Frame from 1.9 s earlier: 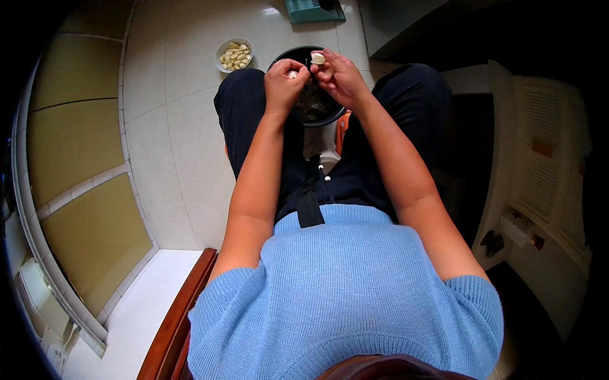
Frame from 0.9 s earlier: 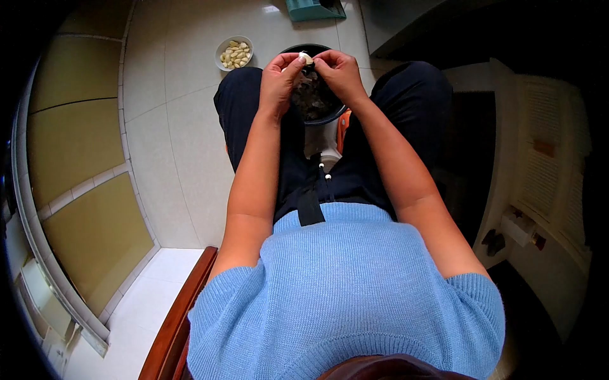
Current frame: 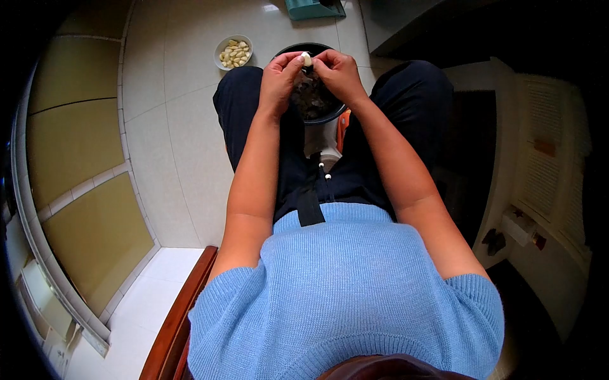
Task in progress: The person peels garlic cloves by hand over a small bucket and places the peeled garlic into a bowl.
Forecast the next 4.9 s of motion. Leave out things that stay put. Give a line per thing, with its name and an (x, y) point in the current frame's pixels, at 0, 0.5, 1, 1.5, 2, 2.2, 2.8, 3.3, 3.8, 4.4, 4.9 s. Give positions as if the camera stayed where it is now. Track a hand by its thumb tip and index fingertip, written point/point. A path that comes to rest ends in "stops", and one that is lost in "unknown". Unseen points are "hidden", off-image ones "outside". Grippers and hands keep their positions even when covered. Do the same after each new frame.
right hand: (313, 61)/(315, 63) (313, 61)/(318, 63) (318, 58)/(319, 61) (328, 52)/(328, 54) (322, 60)/(317, 56) (320, 58)/(316, 56) (312, 61)/(313, 60) (311, 61)/(315, 62) (316, 58)/(315, 58) stops

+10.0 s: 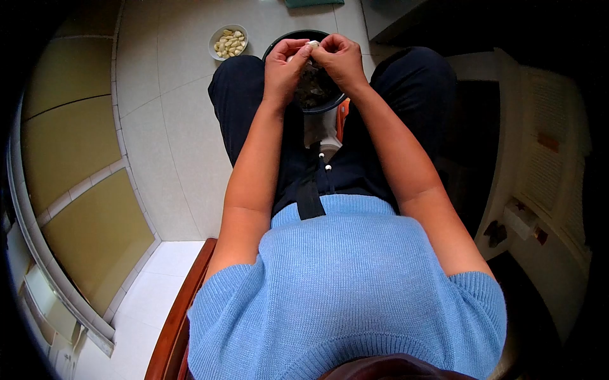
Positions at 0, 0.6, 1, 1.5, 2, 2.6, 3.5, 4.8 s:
single garlic clove: (313, 45) (307, 48) (304, 47) (304, 44) (307, 49) (286, 43) (306, 54) hidden
partial garlic bulb with papery skin: hidden (301, 67) (298, 65) (300, 66) (293, 60) (294, 62) (215, 102) (184, 133)
left hand: (311, 47)/(311, 43) (302, 44)/(309, 43) (297, 43)/(307, 43) (306, 45)/(312, 40) (314, 52)/(311, 45) (286, 41)/(291, 39) (194, 83)/(204, 76) (173, 125)/(179, 118)
right hand: (313, 47)/(319, 51) (316, 45)/(318, 46) (313, 43)/(310, 44) (317, 39)/(315, 42) (318, 39)/(316, 42) (322, 42)/(320, 49) (304, 51)/(299, 45) (218, 32)/(222, 27)

